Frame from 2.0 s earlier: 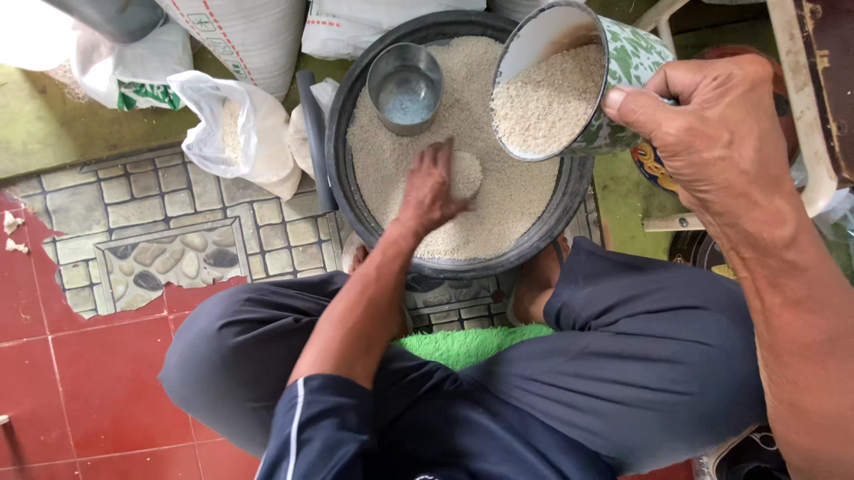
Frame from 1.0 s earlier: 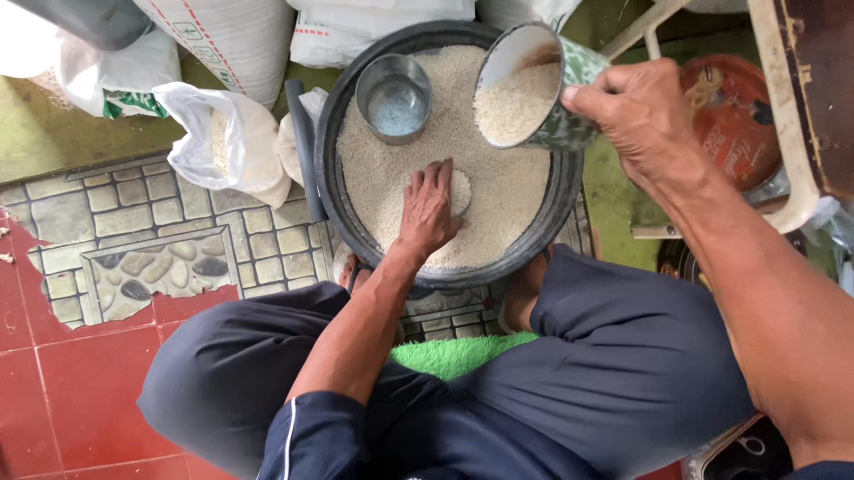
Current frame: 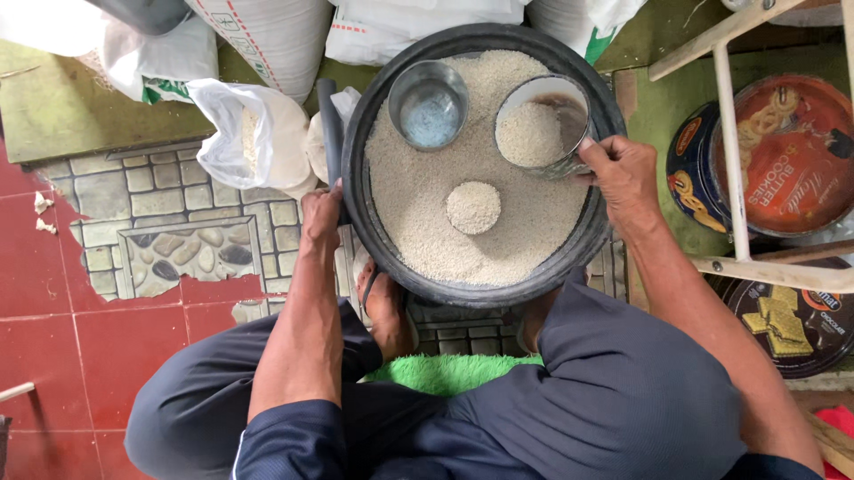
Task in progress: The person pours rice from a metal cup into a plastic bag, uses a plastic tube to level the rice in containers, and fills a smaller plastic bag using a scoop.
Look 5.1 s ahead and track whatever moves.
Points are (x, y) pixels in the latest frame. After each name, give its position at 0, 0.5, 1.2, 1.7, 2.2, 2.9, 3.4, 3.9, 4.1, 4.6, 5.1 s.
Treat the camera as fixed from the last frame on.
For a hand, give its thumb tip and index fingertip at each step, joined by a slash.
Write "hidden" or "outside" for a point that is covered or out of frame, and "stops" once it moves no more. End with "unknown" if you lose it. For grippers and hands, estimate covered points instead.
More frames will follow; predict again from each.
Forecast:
green and white enamel mug: (544, 125) (521, 136) stops
narrow metal measuring cup: (472, 208) (472, 208) (472, 208) (472, 208) (472, 208) (467, 205) (478, 201) (494, 184) (492, 184) (502, 127) (491, 75)
gray plastic tube: (332, 149) (364, 183) (480, 222) (468, 180) (408, 165) (331, 143) (323, 142) stops
left hand: (340, 181)/(342, 197) (354, 247)/(343, 237) (429, 236)/(434, 212) (417, 189)/(420, 162) (377, 212)/(376, 182) (337, 180)/(325, 172) (426, 183)/(430, 183) (453, 149)/(477, 159) (450, 149)/(476, 160) (376, 161)/(377, 157) (200, 115)/(211, 119)
right hand: (580, 139)/(586, 157) (554, 161)/(546, 163) (532, 221)/(535, 202) (513, 191)/(521, 178) (487, 219)/(497, 191) (462, 240)/(461, 188) (472, 230)/(478, 170) (498, 219)/(525, 146) (506, 188)/(499, 172) (502, 135)/(537, 113) (493, 72)/(539, 37)

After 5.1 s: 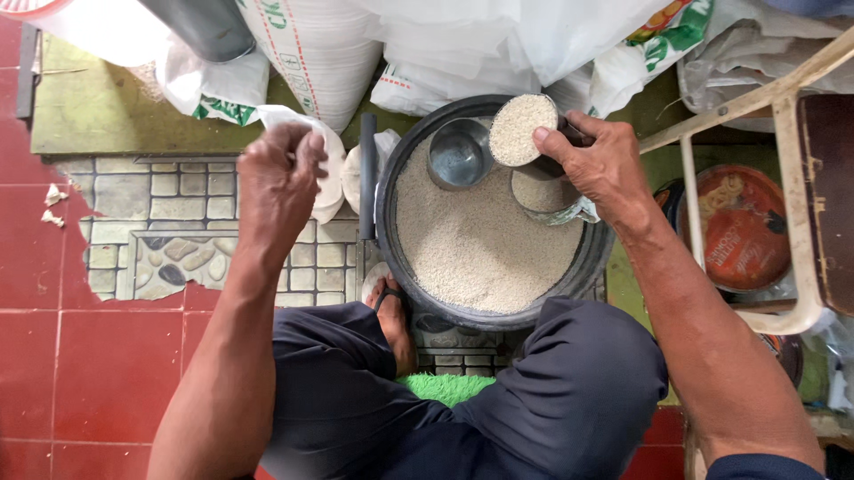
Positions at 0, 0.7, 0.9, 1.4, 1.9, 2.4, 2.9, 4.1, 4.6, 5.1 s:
narrow metal measuring cup: (534, 135) (540, 134) (542, 134) (555, 132) (552, 140) (548, 134) (555, 130) (563, 108) (575, 102) (559, 99)
left hand: (321, 133)/(320, 137) (437, 152)/(427, 141) (437, 149)/(434, 128) (446, 168)/(443, 170) (441, 167)/(438, 163) (445, 163)/(434, 173) (402, 158)/(391, 182) (382, 140)/(399, 158) (375, 166)/(379, 179) (347, 189)/(343, 188)
right hand: (541, 132)/(572, 113) (551, 129)/(574, 110) (552, 131)/(575, 112) (563, 130)/(593, 113) (550, 145)/(582, 121) (544, 139)/(574, 115) (556, 131)/(587, 108) (546, 115)/(591, 84) (552, 116)/(592, 83) (537, 114)/(578, 78)

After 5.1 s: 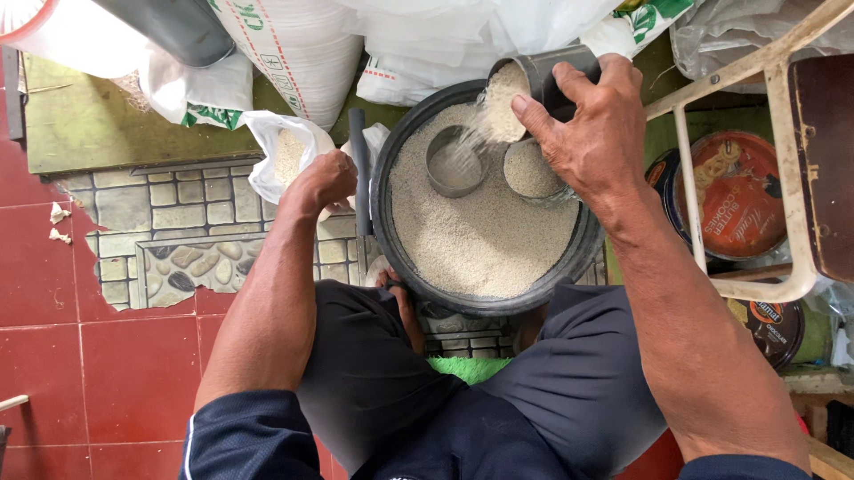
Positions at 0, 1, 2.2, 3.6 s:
narrow metal measuring cup: (539, 89) (544, 74) (545, 71) (533, 67)
left hand: (340, 188)/(336, 188) (334, 186)/(331, 182) (354, 172)/(348, 187) (333, 181)/(335, 183)
right hand: (517, 108)/(556, 67) (517, 95)/(552, 62) (508, 103)/(558, 58) (500, 94)/(550, 31)

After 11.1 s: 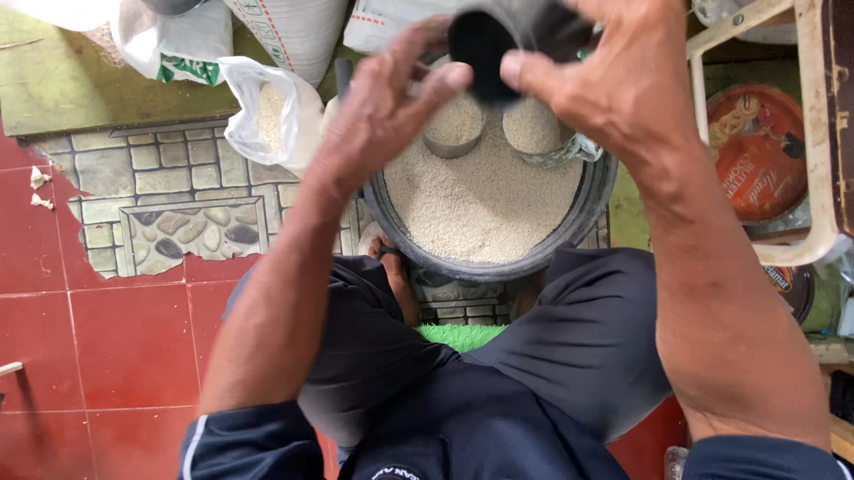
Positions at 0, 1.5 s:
narrow metal measuring cup: (507, 47) (424, 181)
left hand: (461, 71)/(458, 26) (475, 236)/(433, 215)
right hand: (509, 67)/(512, 35) (540, 187)/(541, 188)

